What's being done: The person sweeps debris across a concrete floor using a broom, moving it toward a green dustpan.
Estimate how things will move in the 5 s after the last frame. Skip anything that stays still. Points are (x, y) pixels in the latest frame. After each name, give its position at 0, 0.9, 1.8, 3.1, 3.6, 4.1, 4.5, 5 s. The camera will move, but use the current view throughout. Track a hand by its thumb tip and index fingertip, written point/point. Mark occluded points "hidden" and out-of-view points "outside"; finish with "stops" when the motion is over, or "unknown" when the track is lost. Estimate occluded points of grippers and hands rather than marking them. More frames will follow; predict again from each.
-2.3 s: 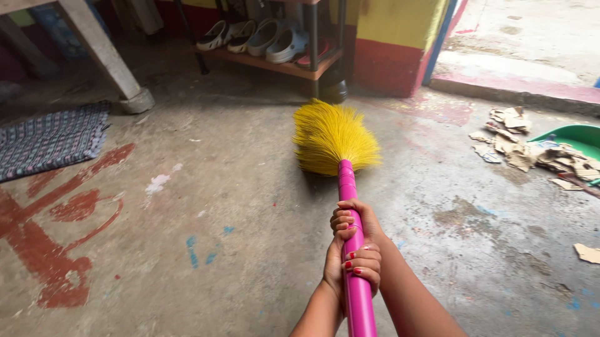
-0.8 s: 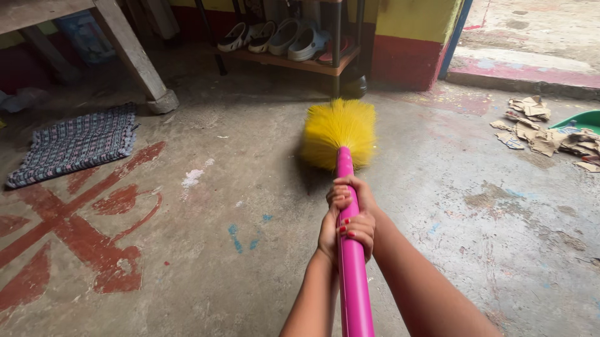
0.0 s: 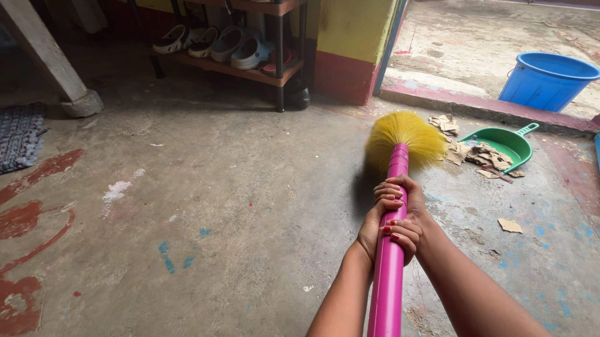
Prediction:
broom with pink handle and yellow bristles: (398, 168) (294, 182) (394, 158) (398, 183) (381, 158) (294, 183) (349, 183) (419, 169)
left hand: (399, 203)/(389, 220) (293, 220)/(295, 240) (395, 191)/(386, 199) (405, 215)/(399, 233) (385, 196)/(378, 212) (297, 217)/(298, 225) (357, 218)/(360, 238) (422, 207)/(415, 199)
right hand: (390, 176)/(398, 185) (287, 198)/(299, 205) (392, 165)/(396, 172) (393, 192)/(401, 201) (381, 166)/(383, 173) (290, 197)/(302, 202) (346, 197)/(356, 204) (421, 179)/(425, 185)

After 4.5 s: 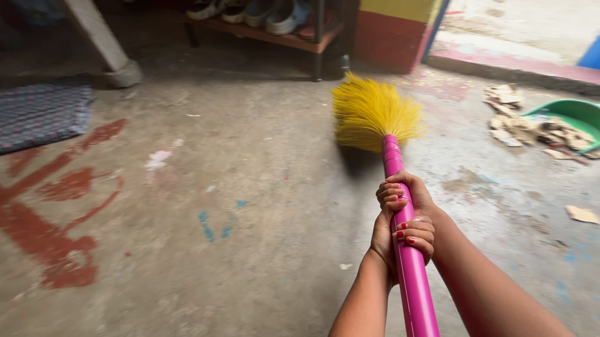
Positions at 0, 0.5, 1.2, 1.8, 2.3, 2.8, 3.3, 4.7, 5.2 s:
broom with pink handle and yellow bristles: (393, 161) (479, 148) (318, 154) (420, 164) (444, 145) (324, 159) (401, 167) (340, 163) (442, 160)
left hand: (402, 199)/(404, 222) (481, 191)/(473, 182) (327, 189)/(327, 208) (430, 203)/(424, 218) (450, 183)/(437, 193) (337, 193)/(333, 214) (413, 205)/(409, 226) (346, 197)/(347, 221) (447, 195)/(435, 190)
right hand: (388, 176)/(398, 184) (478, 160)/(482, 167) (314, 167)/(326, 173) (414, 178)/(422, 185) (441, 151)/(444, 160) (323, 165)/(335, 174) (396, 177)/(407, 188) (339, 174)/(349, 182) (435, 169)/(444, 178)

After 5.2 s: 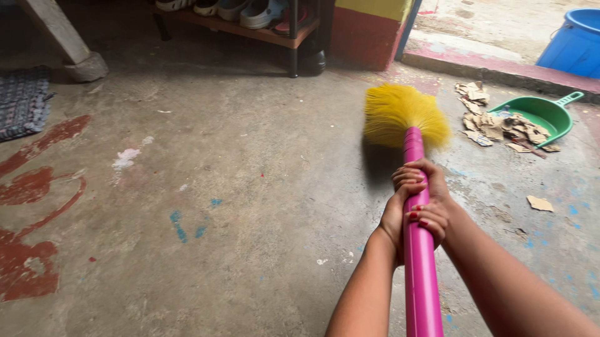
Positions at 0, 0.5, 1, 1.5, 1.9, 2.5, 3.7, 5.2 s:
broom with pink handle and yellow bristles: (414, 153) (387, 129) (315, 147) (382, 153) (426, 146) (470, 153) (377, 82) (395, 86)
left hand: (418, 186)/(408, 181) (392, 166)/(381, 188) (318, 177)/(320, 198) (388, 186)/(388, 210) (423, 178)/(420, 197) (466, 184)/(460, 204) (361, 122)/(363, 143) (387, 114)/(385, 137)
right hand: (408, 161)/(416, 170) (383, 137)/(388, 146) (310, 157)/(322, 165) (375, 167)/(386, 176) (409, 159)/(414, 169) (454, 167)/(457, 177) (363, 108)/(372, 116) (384, 106)/(390, 111)

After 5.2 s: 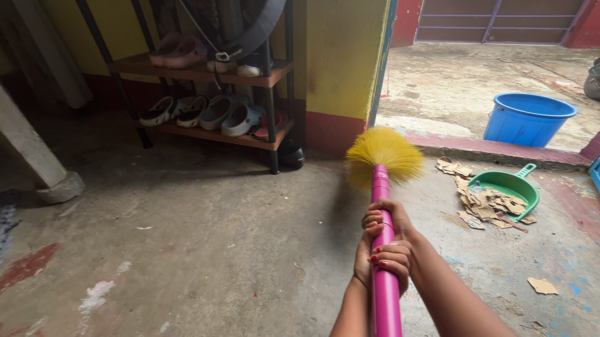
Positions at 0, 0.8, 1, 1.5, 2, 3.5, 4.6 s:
broom with pink handle and yellow bristles: (381, 189) (346, 210) (379, 216) (454, 209) (397, 193) (411, 204) (460, 218)
left hand: (380, 224)/(382, 246) (354, 253)/(364, 271) (384, 257)/(394, 276) (454, 239)/(456, 260) (395, 230)/(400, 253) (410, 238)/(412, 260) (461, 251)/(465, 272)
right hand: (373, 204)/(379, 207) (341, 232)/(354, 239) (372, 238)/(383, 244) (443, 222)/(450, 228) (389, 210)/(395, 216) (404, 220)/(408, 226) (453, 235)/(458, 241)

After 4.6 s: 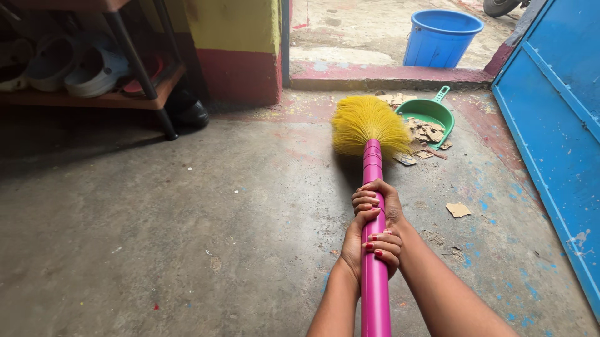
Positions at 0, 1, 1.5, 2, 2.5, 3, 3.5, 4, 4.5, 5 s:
broom with pink handle and yellow bristles: (372, 168) (335, 176) (368, 164) (296, 160) (313, 178) (381, 172) (357, 149) (308, 186) (360, 192) (392, 173)
left hand: (375, 207)/(380, 230) (343, 216)/(347, 238) (370, 197)/(369, 219) (295, 204)/(299, 229) (318, 216)/(321, 237) (391, 209)/(393, 231) (351, 194)/(352, 219) (307, 231)/(309, 255) (364, 239)/(366, 264) (397, 219)/(394, 242)
right hand: (368, 185)/(373, 190) (329, 191)/(341, 198) (361, 175)/(367, 180) (290, 173)/(299, 178) (307, 189)/(320, 197) (377, 184)/(386, 192) (350, 163)/(357, 172) (299, 203)/(311, 210) (354, 212)/(359, 218) (388, 189)/(385, 193)

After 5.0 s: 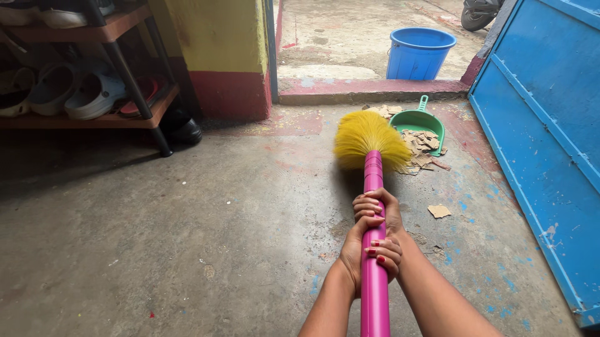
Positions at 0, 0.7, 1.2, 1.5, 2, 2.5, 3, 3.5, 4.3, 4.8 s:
broom with pink handle and yellow bristles: (373, 176) (296, 192) (346, 192) (374, 174) (317, 164) (312, 190) (374, 184) (334, 161) (327, 191) (372, 170)
left hand: (379, 217)/(376, 239) (299, 231)/(301, 254) (348, 233)/(349, 256) (376, 210)/(377, 233) (317, 209)/(321, 234) (319, 226)/(324, 246) (382, 217)/(381, 237) (336, 207)/(339, 230) (340, 228)/(346, 250) (384, 208)/(384, 229)
right hand: (371, 191)/(370, 196) (291, 206)/(301, 213) (340, 209)/(350, 218) (370, 188)/(375, 194) (313, 182)/(318, 187) (309, 203)/(321, 210) (372, 195)/(380, 201) (330, 176)/(335, 182) (328, 206)/(338, 213) (372, 184)/(378, 188)

